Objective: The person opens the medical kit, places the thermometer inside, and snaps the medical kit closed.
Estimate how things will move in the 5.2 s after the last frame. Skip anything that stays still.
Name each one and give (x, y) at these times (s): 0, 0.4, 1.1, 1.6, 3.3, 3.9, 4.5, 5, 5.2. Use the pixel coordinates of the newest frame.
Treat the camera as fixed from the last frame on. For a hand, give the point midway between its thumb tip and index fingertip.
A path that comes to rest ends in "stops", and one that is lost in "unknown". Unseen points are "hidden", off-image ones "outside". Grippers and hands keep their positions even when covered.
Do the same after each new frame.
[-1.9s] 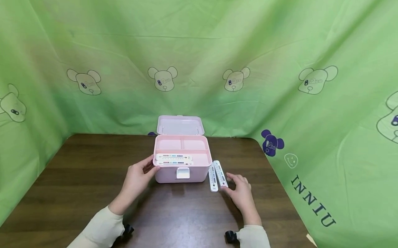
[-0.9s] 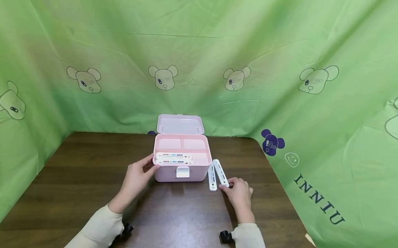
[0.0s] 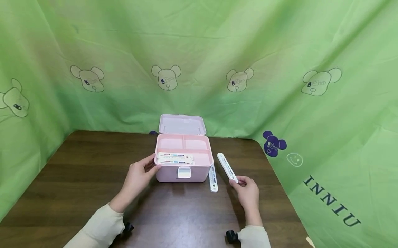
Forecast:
white thermometer case: (228, 168) (232, 158) (234, 152) (225, 152) (195, 159) (187, 159) (179, 160) (176, 160) (175, 160)
right hand: (244, 179) (249, 171) (255, 161) (249, 158) (218, 157) (211, 159) (204, 160) stops

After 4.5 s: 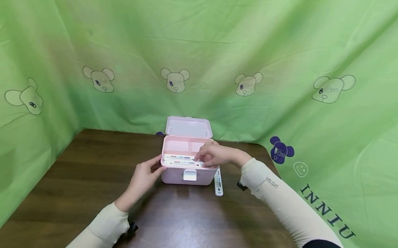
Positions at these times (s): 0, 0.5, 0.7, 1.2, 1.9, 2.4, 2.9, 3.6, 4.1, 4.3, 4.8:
white thermometer case: (218, 182) (218, 182) (218, 182) (218, 182) (218, 182) (218, 182) (218, 182) (218, 181) (218, 181) (220, 181) (226, 178)
right hand: (210, 164) (207, 164) (207, 163) (213, 159) (238, 155) (238, 169) (233, 181) (227, 190) (229, 190) (233, 190) (243, 189)

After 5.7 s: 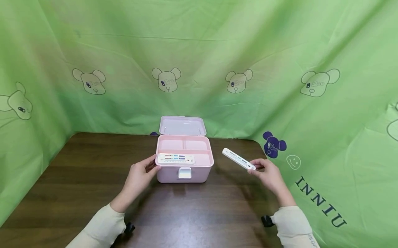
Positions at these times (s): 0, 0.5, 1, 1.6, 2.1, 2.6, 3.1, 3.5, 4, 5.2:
white thermometer case: (239, 159) (233, 153) (221, 151) (210, 150) (206, 149) (201, 151) (192, 152) (185, 153) (179, 154) (176, 154)
right hand: (259, 168) (256, 158) (244, 151) (232, 148) (227, 145) (223, 147) (215, 150) (210, 153) (204, 156) (203, 153)

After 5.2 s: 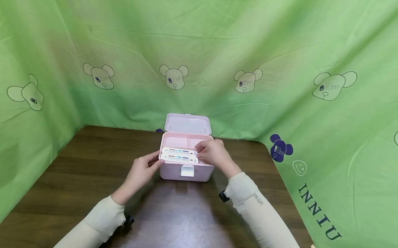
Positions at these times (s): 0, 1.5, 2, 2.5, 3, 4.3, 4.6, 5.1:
left hand: (173, 155) (175, 129) (176, 130) (176, 129) (176, 127) (171, 122) stops
right hand: (207, 153) (222, 137) (222, 136) (222, 135) (222, 135) (230, 130) (228, 128) (228, 127)

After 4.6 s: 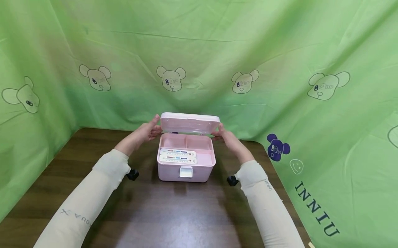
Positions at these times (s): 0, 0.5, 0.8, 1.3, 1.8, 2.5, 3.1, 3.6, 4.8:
pink plastic medical kit box: (187, 157) (187, 157) (186, 157) (186, 157) (186, 157) (187, 156) (186, 154) (185, 149) (186, 148)
left hand: (171, 121) (173, 122) (173, 124) (173, 130) (173, 141) (172, 152) (171, 153) (172, 148) (175, 149)
right hand: (226, 128) (226, 127) (226, 129) (227, 135) (227, 146) (224, 158) (221, 159) (221, 154) (196, 165)

